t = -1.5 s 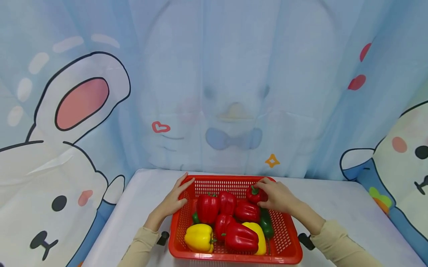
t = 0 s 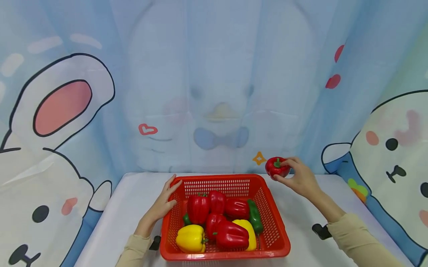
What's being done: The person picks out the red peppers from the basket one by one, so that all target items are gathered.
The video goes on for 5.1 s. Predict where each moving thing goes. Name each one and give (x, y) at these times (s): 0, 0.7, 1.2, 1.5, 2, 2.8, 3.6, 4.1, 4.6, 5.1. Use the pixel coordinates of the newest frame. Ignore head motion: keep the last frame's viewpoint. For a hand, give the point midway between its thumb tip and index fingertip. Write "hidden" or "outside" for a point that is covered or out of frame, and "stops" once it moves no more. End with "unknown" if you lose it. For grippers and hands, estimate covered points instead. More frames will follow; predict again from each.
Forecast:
red bell pepper: (277, 168) (289, 180) (293, 186) stops
red bell pepper: (231, 235) (231, 235) (231, 235) (231, 235) (231, 235) (231, 235) (231, 234) (229, 235) (223, 224) (232, 200)
right hand: (288, 171) (298, 183) (302, 189) (302, 188) (301, 184) (269, 180) (243, 228) (238, 230) (233, 218) (242, 196)

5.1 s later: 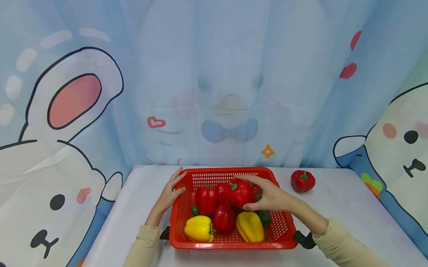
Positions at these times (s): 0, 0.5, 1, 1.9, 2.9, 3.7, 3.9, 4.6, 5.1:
red bell pepper: (240, 194) (254, 181) (278, 178) (306, 194) (309, 202) (309, 199) stops
right hand: (250, 190) (267, 179) (289, 177) (317, 193) (319, 202) (320, 198) (319, 197) (319, 195) (321, 193)

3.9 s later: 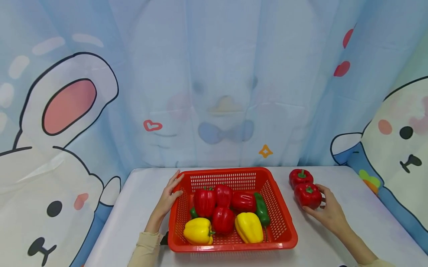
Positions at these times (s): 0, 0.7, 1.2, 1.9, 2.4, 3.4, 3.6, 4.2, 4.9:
right hand: (318, 196) (317, 194) (319, 191) (310, 177) (282, 173) (220, 181) (216, 183) (212, 189) (208, 192)

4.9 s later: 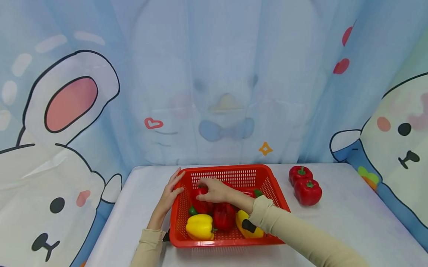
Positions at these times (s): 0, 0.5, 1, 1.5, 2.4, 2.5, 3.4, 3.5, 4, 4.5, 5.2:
red bell pepper: (202, 199) (202, 198) (206, 196) (226, 189) (285, 183) (292, 185) (318, 211) (319, 214) (322, 218) (323, 215) (324, 214)
right hand: (209, 189) (212, 189) (217, 190) (236, 184) (297, 179) (304, 181) (328, 207) (328, 211) (330, 215) (331, 210) (331, 209)

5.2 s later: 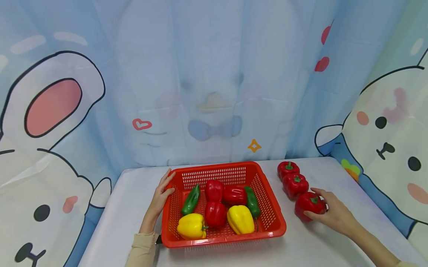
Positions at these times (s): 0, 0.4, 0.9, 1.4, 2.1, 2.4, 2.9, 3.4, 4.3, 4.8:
right hand: (317, 201) (317, 201) (319, 200) (316, 198) (317, 193) (310, 185) (270, 175) (249, 184) (247, 192) (247, 188)

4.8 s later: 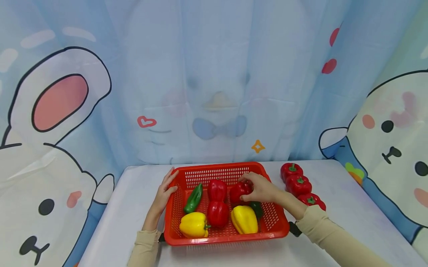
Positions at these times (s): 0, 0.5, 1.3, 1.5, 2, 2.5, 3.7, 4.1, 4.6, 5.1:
red bell pepper: (241, 192) (250, 178) (259, 175) (262, 174) (270, 175) (275, 173) (316, 163) (316, 168) (315, 172) (314, 174)
right hand: (250, 188) (257, 174) (273, 171) (276, 170) (281, 173) (286, 171) (326, 164) (326, 169) (326, 176) (325, 178)

